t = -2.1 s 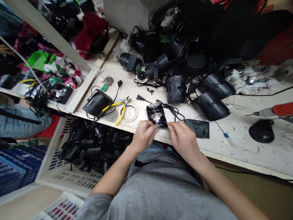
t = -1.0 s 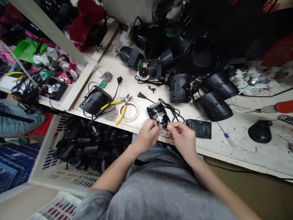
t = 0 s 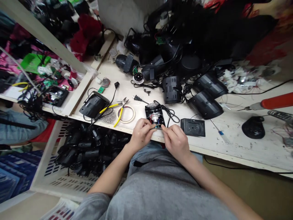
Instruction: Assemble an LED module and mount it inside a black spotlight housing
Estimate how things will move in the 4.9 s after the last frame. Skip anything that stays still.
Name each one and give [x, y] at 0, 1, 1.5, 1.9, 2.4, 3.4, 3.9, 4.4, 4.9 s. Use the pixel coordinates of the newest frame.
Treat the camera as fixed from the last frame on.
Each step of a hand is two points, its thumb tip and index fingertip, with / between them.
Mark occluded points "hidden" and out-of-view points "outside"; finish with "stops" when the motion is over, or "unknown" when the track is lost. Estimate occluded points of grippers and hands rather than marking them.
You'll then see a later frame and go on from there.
open black housing with circuit board and power cord: [155, 115] [155, 122] [152, 122] [151, 118] [146, 117] [161, 120] [160, 122] [155, 122] [156, 125]
left hand: [156, 129]/[156, 126] [159, 126]/[150, 115] [157, 128]/[150, 114] [155, 126]/[145, 112] [151, 130]/[138, 109] [168, 127]/[155, 111] [165, 129]/[155, 112] [163, 132]/[150, 115] [162, 134]/[155, 113]
right hand: [164, 130]/[159, 127] [161, 121]/[155, 112] [155, 124]/[152, 125] [170, 123]/[168, 112] [165, 131]/[162, 131] [175, 116]/[169, 112] [168, 125]/[168, 129] [165, 120]/[165, 124] [165, 122]/[160, 119]

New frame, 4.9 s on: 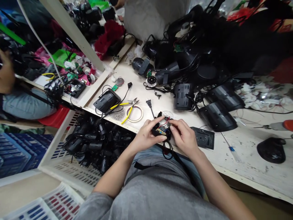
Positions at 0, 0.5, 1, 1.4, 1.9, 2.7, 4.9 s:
open black housing with circuit board and power cord: [162, 128] [162, 125] [154, 123] outside [64, 88] hidden hidden
left hand: [167, 138]/[163, 116] [169, 133]/[163, 116] [163, 139]/[152, 114] outside [64, 96]/[55, 82] unknown
right hand: [172, 126]/[167, 123] [174, 124]/[167, 123] [164, 131]/[155, 120] [166, 134]/[162, 128] [155, 136]/[151, 131] [153, 133]/[150, 130] unknown

